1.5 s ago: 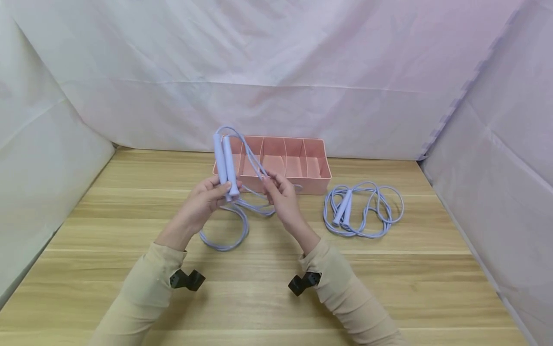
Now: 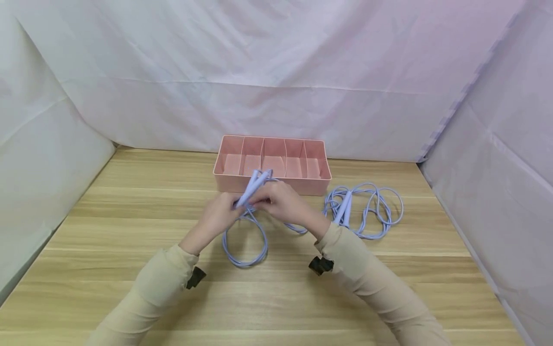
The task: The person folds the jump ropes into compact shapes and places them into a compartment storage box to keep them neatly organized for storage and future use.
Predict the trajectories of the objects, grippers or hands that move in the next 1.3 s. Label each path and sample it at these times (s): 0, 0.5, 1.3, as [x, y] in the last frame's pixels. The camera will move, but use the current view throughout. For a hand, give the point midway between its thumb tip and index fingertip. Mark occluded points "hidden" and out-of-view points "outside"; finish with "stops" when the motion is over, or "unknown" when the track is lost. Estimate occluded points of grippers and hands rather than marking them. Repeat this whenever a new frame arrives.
light blue jump rope: [248, 195] [245, 213] [241, 210]
left hand: [245, 209] [248, 222] [248, 217]
right hand: [251, 206] [243, 208] [237, 212]

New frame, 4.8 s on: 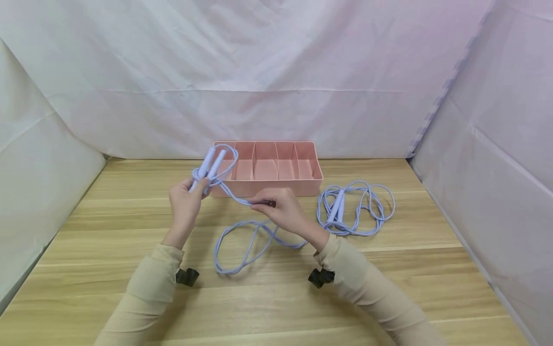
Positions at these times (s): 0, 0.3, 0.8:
light blue jump rope: [212, 176] [226, 186] [247, 213]
left hand: [204, 177] [220, 191] [238, 220]

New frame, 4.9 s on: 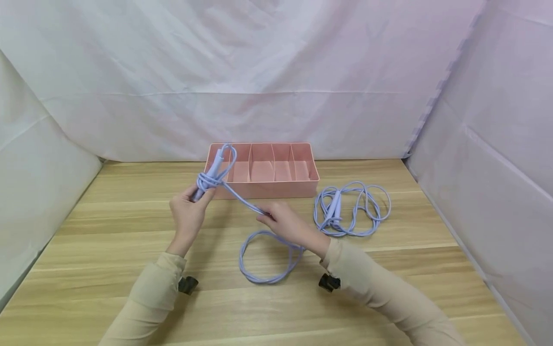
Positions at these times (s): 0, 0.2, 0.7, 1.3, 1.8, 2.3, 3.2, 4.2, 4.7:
light blue jump rope: [211, 177] [217, 180] [238, 199] [254, 222] [259, 235] [258, 212] [237, 188] [206, 171] [196, 169]
left hand: [209, 185] [212, 189] [227, 209] [237, 230] [246, 241] [247, 220] [232, 195] [202, 177] [192, 174]
right hand: [256, 219] [255, 218] [258, 212] [256, 205] [254, 206] [246, 193] [246, 200] [245, 215] [242, 220]

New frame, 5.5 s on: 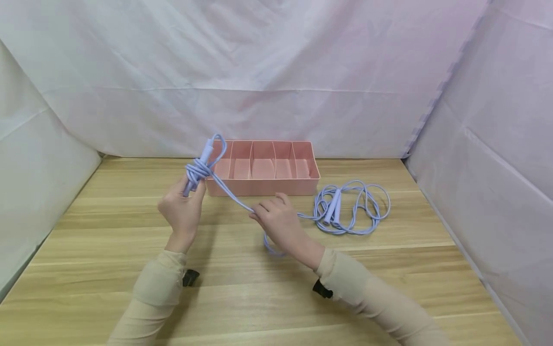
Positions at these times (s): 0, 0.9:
light blue jump rope: [200, 169] [256, 219]
left hand: [196, 177] [240, 223]
right hand: [252, 214] [273, 197]

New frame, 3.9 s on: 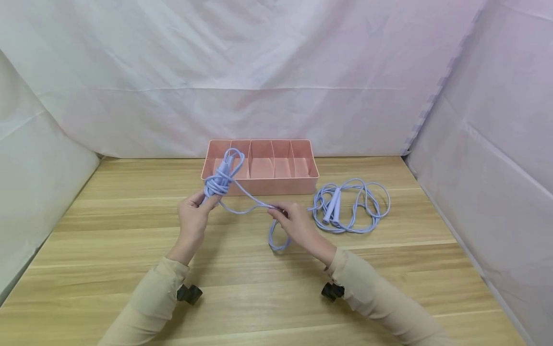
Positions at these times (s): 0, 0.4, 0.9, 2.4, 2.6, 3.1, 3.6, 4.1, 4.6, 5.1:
light blue jump rope: [220, 181] [230, 191] [247, 210] [263, 207] [258, 200] [238, 186] [211, 175] [210, 178] [256, 218] [265, 233]

